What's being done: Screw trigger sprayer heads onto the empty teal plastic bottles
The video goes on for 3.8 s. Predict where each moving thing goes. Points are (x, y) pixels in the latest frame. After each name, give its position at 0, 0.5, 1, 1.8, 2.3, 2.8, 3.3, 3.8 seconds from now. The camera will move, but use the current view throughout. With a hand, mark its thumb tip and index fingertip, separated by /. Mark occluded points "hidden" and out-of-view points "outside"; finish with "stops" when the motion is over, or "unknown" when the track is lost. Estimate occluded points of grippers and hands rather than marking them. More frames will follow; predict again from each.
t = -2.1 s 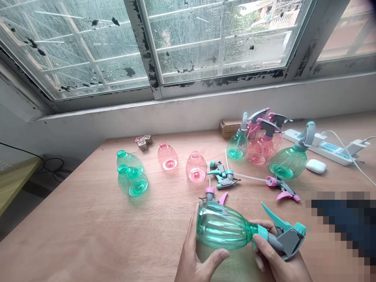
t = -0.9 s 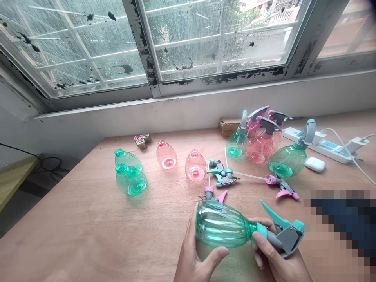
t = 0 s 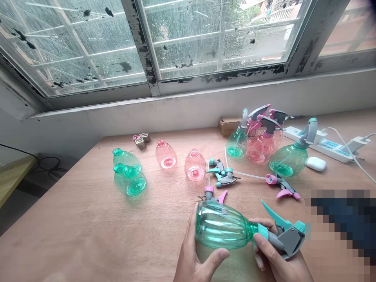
left hand: (225, 248)/(200, 203) (225, 248)/(200, 204) (220, 246)/(199, 205) (221, 244)/(198, 204) (219, 241)/(201, 205) stops

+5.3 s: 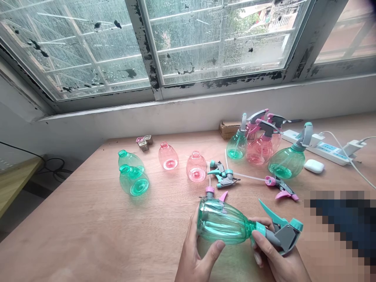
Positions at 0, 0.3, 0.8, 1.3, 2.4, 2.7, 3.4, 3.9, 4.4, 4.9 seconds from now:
left hand: (220, 237)/(204, 205) (221, 238)/(204, 203) (219, 237)/(203, 206) (220, 236)/(203, 204) (222, 247)/(200, 206) (224, 244)/(203, 207) (222, 244)/(201, 207) (222, 245)/(203, 205) (223, 246)/(202, 206) (218, 236)/(203, 206)
right hand: (252, 228)/(250, 223) (252, 228)/(252, 223) (252, 228)/(251, 222) (250, 230)/(250, 223) (248, 231)/(248, 229) (250, 228)/(249, 225) (250, 232)/(249, 229) (250, 232)/(253, 232) (250, 231)/(249, 226) (253, 229)/(252, 225)

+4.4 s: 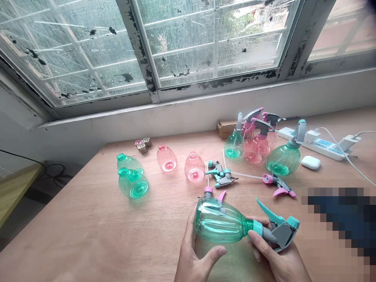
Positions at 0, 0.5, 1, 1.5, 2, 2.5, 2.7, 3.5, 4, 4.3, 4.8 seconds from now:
left hand: (221, 244)/(201, 205) (217, 235)/(201, 206) (217, 234)/(203, 206) (214, 232)/(199, 205) (214, 231)/(202, 205) (222, 246)/(200, 207) (209, 233)/(198, 209) (208, 228)/(196, 205) (217, 235)/(200, 209) (213, 231)/(199, 213) (212, 229)/(204, 207)

